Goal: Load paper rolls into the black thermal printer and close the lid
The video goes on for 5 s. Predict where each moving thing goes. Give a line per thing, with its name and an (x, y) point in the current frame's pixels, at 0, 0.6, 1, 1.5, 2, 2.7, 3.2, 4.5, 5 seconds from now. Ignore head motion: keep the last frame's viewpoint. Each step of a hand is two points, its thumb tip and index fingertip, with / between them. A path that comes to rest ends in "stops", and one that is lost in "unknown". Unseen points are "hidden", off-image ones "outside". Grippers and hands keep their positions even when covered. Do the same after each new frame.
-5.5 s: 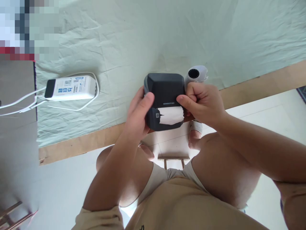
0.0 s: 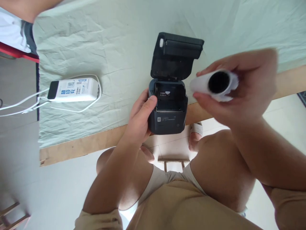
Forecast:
thin paper roll with wide black core: (213, 84) (172, 99) (168, 105) (168, 107) (168, 107) (170, 107) (171, 120) (170, 117) (169, 101)
left hand: (155, 92)/(163, 94) (157, 92)/(163, 89) (162, 98)/(162, 92) (165, 104)/(161, 95) (165, 105)/(161, 96) (171, 112)/(163, 93) (164, 100)/(162, 91) (148, 89)/(158, 94) (148, 86)/(158, 94)
right hand: (191, 92)/(202, 74) (178, 94)/(176, 100) (168, 123)/(170, 115) (173, 120)/(172, 121) (173, 120)/(172, 124) (186, 88)/(196, 46) (181, 102)/(179, 83) (177, 109)/(183, 78) (172, 95)/(169, 91)

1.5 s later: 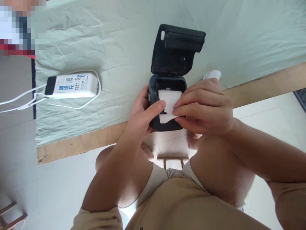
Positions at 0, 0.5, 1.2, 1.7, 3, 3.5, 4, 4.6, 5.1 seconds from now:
thin paper roll with wide black core: (170, 102) (169, 102) (171, 102) (172, 115) (171, 112) (170, 96) (260, 37) (234, 53) (234, 53)
left hand: (166, 99)/(162, 90) (166, 101)/(161, 91) (172, 107)/(163, 88) (165, 94)/(162, 87) (149, 85)/(159, 89) (149, 81)/(159, 89) (155, 84)/(162, 90) (153, 81)/(161, 90) (154, 83)/(163, 88)
right hand: (174, 115)/(173, 116) (174, 116)/(173, 120) (188, 82)/(199, 38) (182, 98)/(180, 77) (178, 104)/(184, 72) (173, 91)/(170, 87) (243, 30)/(229, 23) (226, 65)/(237, 35) (203, 89)/(201, 80)

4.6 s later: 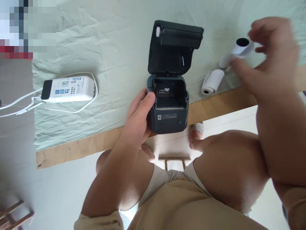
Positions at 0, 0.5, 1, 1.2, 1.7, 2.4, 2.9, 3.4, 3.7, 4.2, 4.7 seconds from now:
thick paper roll with small core: (212, 82) (214, 82) (200, 82) (203, 80) (203, 80) (171, 94) (171, 104) (173, 116) (173, 115) (168, 113) (171, 107)
left hand: (150, 84)/(160, 93) (152, 86)/(162, 91) (153, 89)/(163, 91) (152, 91)/(161, 92) (153, 90)/(162, 92) (159, 90)/(164, 91) (175, 109)/(152, 80) (170, 104)/(156, 81) (163, 91)/(165, 86) (138, 86)/(154, 91) unknown
right hand: (230, 64)/(243, 30) (205, 91)/(203, 80) (192, 90)/(185, 76) (198, 88)/(192, 65) (195, 88)/(192, 69) (177, 91)/(176, 97) (188, 106)/(184, 96) (180, 101)/(175, 73) (176, 103)/(169, 75) (179, 105)/(178, 78) (206, 73)/(205, 71)

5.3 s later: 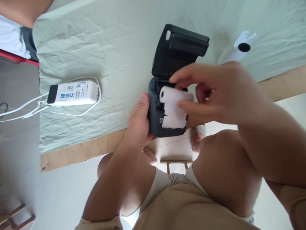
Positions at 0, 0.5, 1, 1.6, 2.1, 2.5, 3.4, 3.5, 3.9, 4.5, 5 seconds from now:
thin paper roll with wide black core: (236, 53) (236, 53) (236, 53) (228, 64) (229, 66) (268, 48) (171, 105) stops
thick paper roll with small core: (176, 101) (210, 71) (204, 74) stops
left hand: (147, 87)/(156, 100) (143, 86)/(154, 99) (143, 86)/(155, 98) (143, 87)/(155, 98) (144, 88)/(155, 100) (152, 90)/(162, 96) (169, 103)/(157, 84) (166, 106)/(157, 84) (158, 101)/(159, 86) (172, 114)/(157, 84) (174, 119)/(157, 83)
right hand: (184, 99)/(173, 84) (193, 84)/(197, 73) (226, 64)/(240, 34) (218, 74)/(221, 54) (219, 76)/(221, 50) (221, 76)/(255, 31) (177, 108)/(177, 114) (177, 109)/(178, 113) (179, 110)/(184, 114) (193, 100)/(198, 79) (188, 101)/(200, 69)

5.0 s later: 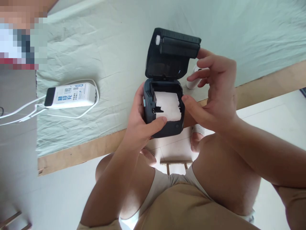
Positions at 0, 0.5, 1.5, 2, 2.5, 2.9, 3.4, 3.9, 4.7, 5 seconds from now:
thin paper roll with wide black core: (167, 105) (167, 111) (167, 118) (165, 116) (167, 114) (168, 100) (276, 34) (239, 55) (232, 56) (232, 56)
thick paper roll with small core: (194, 78) (194, 78) (194, 78) (194, 78) (194, 78) (194, 78) (194, 78) (194, 78) (198, 72) (197, 76)
left hand: (170, 119)/(152, 85) (168, 114)/(152, 85) (139, 90)/(155, 94) (139, 90)/(155, 96) (140, 90)/(153, 95) (140, 87)/(155, 94) (144, 93)/(153, 100) (142, 91)/(152, 96) (141, 91)/(153, 96) (142, 92)/(152, 99)
right hand: (183, 101)/(192, 69) (180, 101)/(181, 96) (175, 105)/(170, 79) (176, 110)/(172, 83) (180, 101)/(177, 83) (175, 90)/(168, 86) (248, 60)/(255, 26) (223, 65)/(232, 54) (190, 80)/(190, 69) (191, 84)/(188, 75)

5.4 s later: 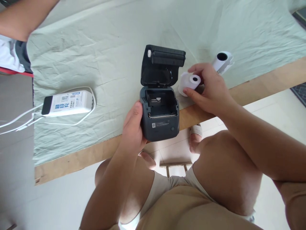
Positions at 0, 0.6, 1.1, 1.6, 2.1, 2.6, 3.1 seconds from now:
thick paper roll with small core: (190, 83) (192, 87) (167, 100) (157, 115) (161, 117) (163, 126) (164, 128)
left hand: (138, 98)/(148, 103) (138, 98)/(151, 102) (147, 100)/(155, 101) (165, 120)/(153, 102) (166, 124)/(144, 87) (156, 109)/(153, 99) (158, 106)/(154, 101)
right hand: (186, 90)/(185, 75) (186, 93)/(179, 80) (174, 105)/(163, 96) (163, 125)/(163, 124) (183, 98)/(186, 55) (165, 114)/(162, 86) (166, 113)/(161, 86)

